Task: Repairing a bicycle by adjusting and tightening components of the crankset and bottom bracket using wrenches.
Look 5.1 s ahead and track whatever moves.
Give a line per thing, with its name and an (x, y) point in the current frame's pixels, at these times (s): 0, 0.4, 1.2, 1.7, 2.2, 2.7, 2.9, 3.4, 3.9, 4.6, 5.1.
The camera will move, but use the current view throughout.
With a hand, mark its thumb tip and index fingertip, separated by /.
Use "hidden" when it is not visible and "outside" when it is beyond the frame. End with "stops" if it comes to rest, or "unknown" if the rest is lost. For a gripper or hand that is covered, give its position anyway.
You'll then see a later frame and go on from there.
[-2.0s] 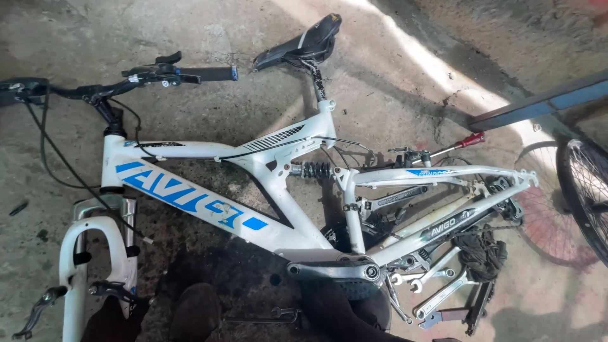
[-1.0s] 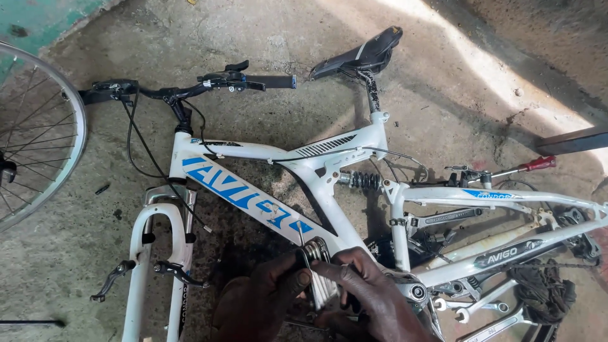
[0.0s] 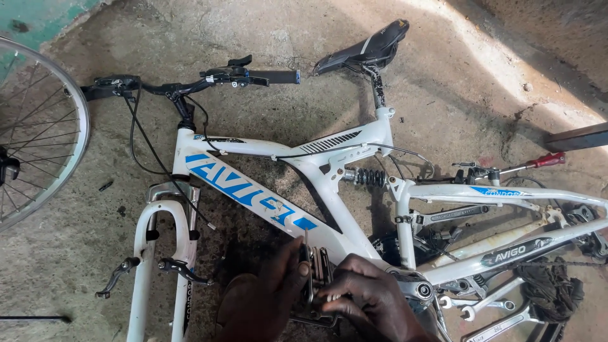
folding hex key multi-tool: (316, 276) (332, 288) (324, 283) (355, 289) (363, 286) (361, 283) (361, 278) (369, 268) (390, 216) (411, 166) (406, 172)
white and blue Avigo bicycle frame: (325, 181) (325, 181) (325, 181) (325, 181) (325, 181) (325, 181) (325, 181) (325, 181) (317, 172) (329, 169) (327, 171)
left hand: (300, 273)/(294, 246) (323, 297)/(317, 286) (303, 280)/(307, 272) (311, 273)/(304, 255) (350, 338)/(347, 336) (336, 326)/(331, 324) (334, 297)/(334, 311) (343, 306)/(357, 293) (349, 279)/(325, 231) (334, 248)/(336, 215) (334, 251)/(333, 215)
right hand: (326, 307)/(328, 304) (341, 276)/(332, 279) (311, 313)/(319, 270) (347, 267)/(336, 263) (372, 242)/(362, 260) (369, 243)/(356, 256) (377, 242)/(357, 252) (384, 228)/(361, 243) (334, 276)/(322, 274) (406, 157)/(411, 173) (403, 170)/(414, 177)

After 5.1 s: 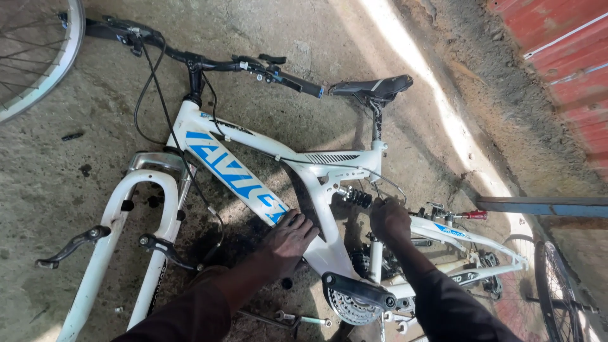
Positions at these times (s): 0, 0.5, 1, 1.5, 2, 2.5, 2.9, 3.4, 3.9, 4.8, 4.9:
folding hex key multi-tool: (378, 207) (375, 208) (378, 207) (380, 207) (377, 226) (379, 223) (380, 223) (388, 222) (390, 225) stops
left hand: (303, 266)/(312, 232) (300, 264)/(312, 234) (302, 261)/(312, 230) (297, 256)/(311, 235) (301, 251)/(316, 234) (301, 260)/(315, 234) (302, 260)/(316, 231) (302, 262)/(316, 229) (307, 265)/(323, 234) (299, 263)/(318, 232) (298, 262)/(317, 232)
right hand: (378, 205)/(383, 213) (377, 200)/(381, 210) (378, 214)/(380, 208) (374, 212)/(381, 212) (380, 205)/(376, 215) (371, 209)/(371, 215) (373, 206)/(375, 215) (372, 208)/(378, 218) (374, 209)/(387, 217) (427, 207)/(433, 212) (434, 208)/(436, 214)

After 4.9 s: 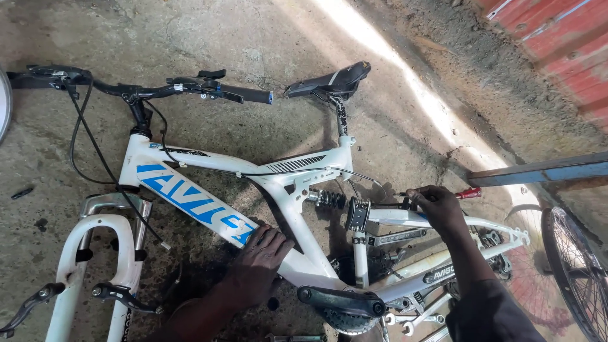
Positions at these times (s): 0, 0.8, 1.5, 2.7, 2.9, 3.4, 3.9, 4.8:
folding hex key multi-tool: (358, 215) (358, 215) (358, 215) (358, 215) (358, 215) (358, 215) (358, 215) (362, 230)
left hand: (277, 277)/(290, 243) (360, 196)/(355, 201) (383, 193)/(387, 190) (372, 185)/(366, 197) (371, 187)/(366, 200) (371, 191)/(368, 206) (348, 167)/(353, 167) (350, 214)/(370, 217)
right hand: (409, 195)/(414, 200) (409, 196)/(405, 194) (395, 206)/(395, 203) (384, 209)/(382, 204) (383, 208)/(381, 203) (385, 209)/(381, 205) (393, 205)/(392, 203) (376, 221)/(363, 220)

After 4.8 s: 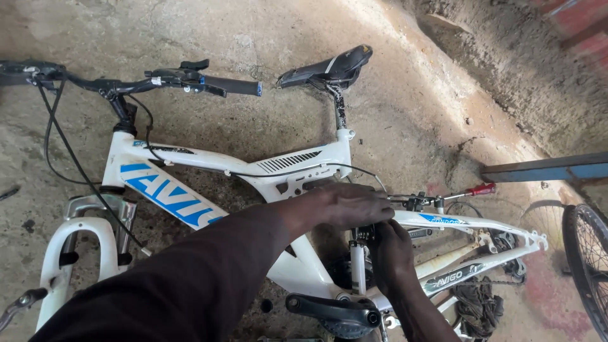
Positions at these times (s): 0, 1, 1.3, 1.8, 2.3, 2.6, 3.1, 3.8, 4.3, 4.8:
folding hex key multi-tool: (363, 231) (364, 240) (367, 240) (367, 240) (372, 227) (371, 223) (368, 210) (379, 205) (376, 198) (364, 202)
white and blue Avigo bicycle frame: (279, 195) (281, 205) (283, 207) (288, 205) (288, 205) (288, 205) (288, 205) (288, 208) (283, 199) (282, 205)
left hand: (352, 211)/(374, 214) (362, 245)/(355, 235) (363, 240)/(356, 231) (365, 244)/(359, 233) (359, 247)/(387, 197) (375, 193)/(378, 206) (373, 176)/(380, 202) (406, 202)/(394, 203) (394, 196)/(391, 194) (364, 193)/(357, 180)
right hand: (381, 220)/(367, 218) (444, 197)/(448, 214) (443, 195)/(447, 210) (414, 212)/(427, 210) (354, 236)/(362, 241) (362, 230)/(361, 233) (346, 234)/(371, 218) (357, 221)/(375, 214) (368, 226)/(375, 221) (370, 215)/(369, 201)

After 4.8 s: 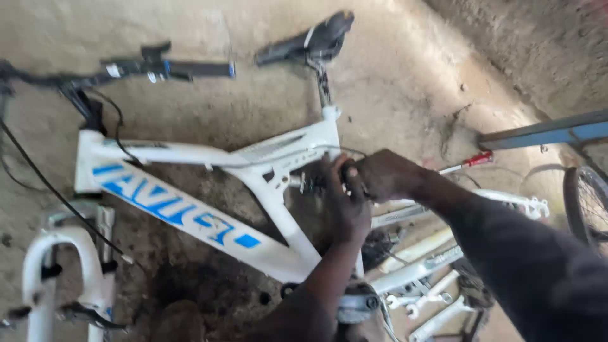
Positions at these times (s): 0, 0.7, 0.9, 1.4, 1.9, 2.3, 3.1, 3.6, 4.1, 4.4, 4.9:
folding hex key multi-tool: (352, 177) (372, 170) (369, 173) (374, 169) (357, 163) (345, 155) (359, 121) (282, 251) (270, 281) (263, 338) (279, 337)
white and blue Avigo bicycle frame: (267, 186) (275, 186) (277, 184) (278, 178) (277, 178) (270, 177) (268, 186) (268, 186) (268, 186) (268, 186) (262, 189)
left hand: (351, 167)/(345, 154) (270, 238)/(278, 229) (327, 216)/(335, 211) (345, 191)/(341, 185) (342, 200)/(339, 184) (338, 198)/(334, 189) (293, 203)/(300, 194) (246, 261)/(256, 256) (235, 276)/(234, 283) (230, 261)/(230, 264) (274, 289)/(275, 285)
right hand: (362, 190)/(360, 176) (385, 148)/(386, 158) (393, 147)/(397, 161) (388, 147)/(387, 158) (355, 138)/(355, 146) (328, 144)/(330, 145) (384, 82)/(375, 76) (289, 223)/(280, 215) (242, 315)/(255, 282) outside outside/(287, 334)

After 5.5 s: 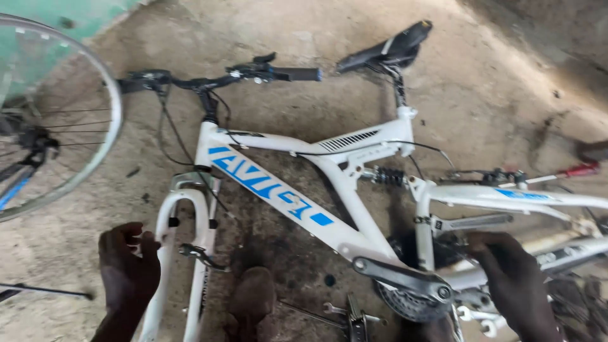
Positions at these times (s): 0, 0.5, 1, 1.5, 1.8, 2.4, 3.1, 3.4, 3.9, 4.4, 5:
white and blue Avigo bicycle frame: (342, 177) (334, 173) (336, 171) (342, 160) (344, 157) (333, 160) (330, 156) (324, 162) stops
left hand: (154, 240)/(149, 233) (156, 281)/(124, 278) (172, 283)/(161, 287) (160, 244)/(152, 252) (159, 240)/(149, 245) (256, 278)/(258, 257) (333, 243)/(339, 248) (324, 252)/(328, 262) (309, 278)/(315, 285) (313, 281)/(318, 281) (314, 270)/(312, 276)
right hand: (477, 252)/(472, 244) (407, 208)/(422, 206) (403, 202)/(404, 206) (409, 203)/(414, 206) (412, 207)/(417, 214) (457, 291)/(450, 281) (524, 265)/(514, 273) (505, 262)/(489, 270) (523, 270)/(499, 277) (526, 273)/(502, 281) (521, 269)/(497, 279)

